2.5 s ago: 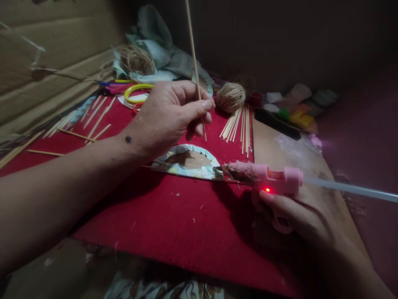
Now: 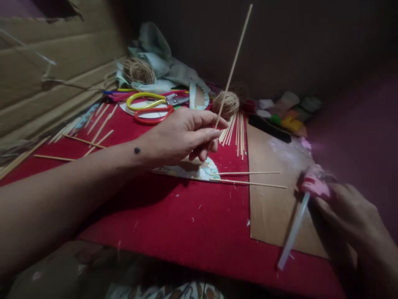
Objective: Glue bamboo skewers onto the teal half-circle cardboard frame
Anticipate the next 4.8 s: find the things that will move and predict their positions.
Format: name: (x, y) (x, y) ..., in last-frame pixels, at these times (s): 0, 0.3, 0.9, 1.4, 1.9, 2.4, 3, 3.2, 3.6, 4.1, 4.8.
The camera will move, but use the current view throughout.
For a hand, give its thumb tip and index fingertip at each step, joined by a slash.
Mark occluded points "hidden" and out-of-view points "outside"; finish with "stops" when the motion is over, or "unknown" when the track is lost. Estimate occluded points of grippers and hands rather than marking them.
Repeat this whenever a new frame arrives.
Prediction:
bamboo skewer: (230, 76) (246, 119) (246, 158) (241, 164) (240, 164) (240, 164) (240, 164) (240, 163) stops
left hand: (220, 133)/(228, 133) (223, 150)/(229, 140) (220, 152)/(226, 139) (214, 152)/(216, 148) (212, 160)/(210, 163) (208, 165)/(205, 167) (210, 164)/(205, 168) (211, 163)/(204, 166) (210, 162)/(201, 166) (209, 163)/(199, 165) (216, 159)/(207, 164)

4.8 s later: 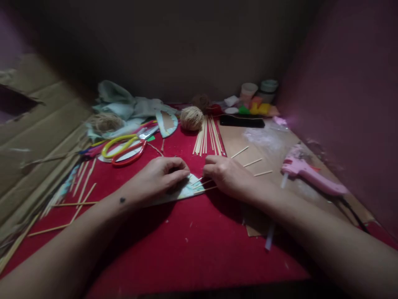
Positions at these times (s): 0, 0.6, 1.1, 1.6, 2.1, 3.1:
left hand: (191, 174)/(187, 180) (191, 179)/(188, 183) (190, 179)/(187, 183) (164, 155)/(166, 156) (168, 147)/(167, 149) (175, 148)/(173, 155)
right hand: (205, 174)/(209, 183) (206, 175)/(209, 185) (207, 175)/(210, 185) (212, 147)/(210, 150) (198, 141)/(203, 139) (217, 150)/(217, 154)

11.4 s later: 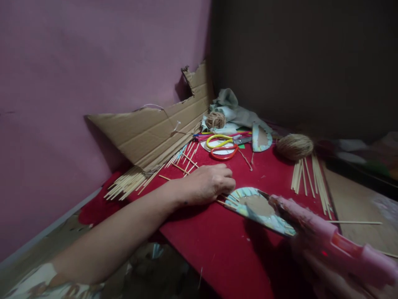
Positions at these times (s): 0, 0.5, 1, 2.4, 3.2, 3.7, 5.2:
pink hot glue gun: hidden (337, 245) (335, 246) (299, 234) outside outside outside
bamboo skewer: hidden hidden hidden hidden (300, 171) (311, 169) (270, 134)
left hand: (227, 190)/(224, 196) (231, 189)/(224, 195) (229, 190)/(223, 197) (225, 190)/(221, 197) (300, 168)/(295, 172) (308, 183)/(299, 181) (274, 137)/(273, 141)

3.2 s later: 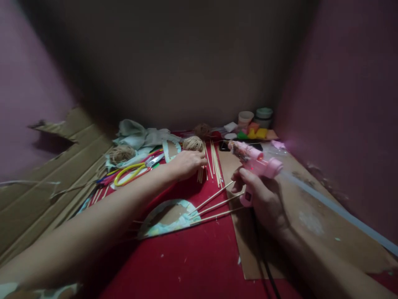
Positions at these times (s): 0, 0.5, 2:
pink hot glue gun: (256, 164) (251, 165) (222, 198)
bamboo skewer: (203, 166) (209, 160) (131, 166)
left hand: (201, 165)/(201, 168) (211, 172)/(209, 172) (134, 167)/(140, 169)
right hand: (239, 168)/(234, 179) (236, 170)/(231, 182) (206, 211)/(199, 206)

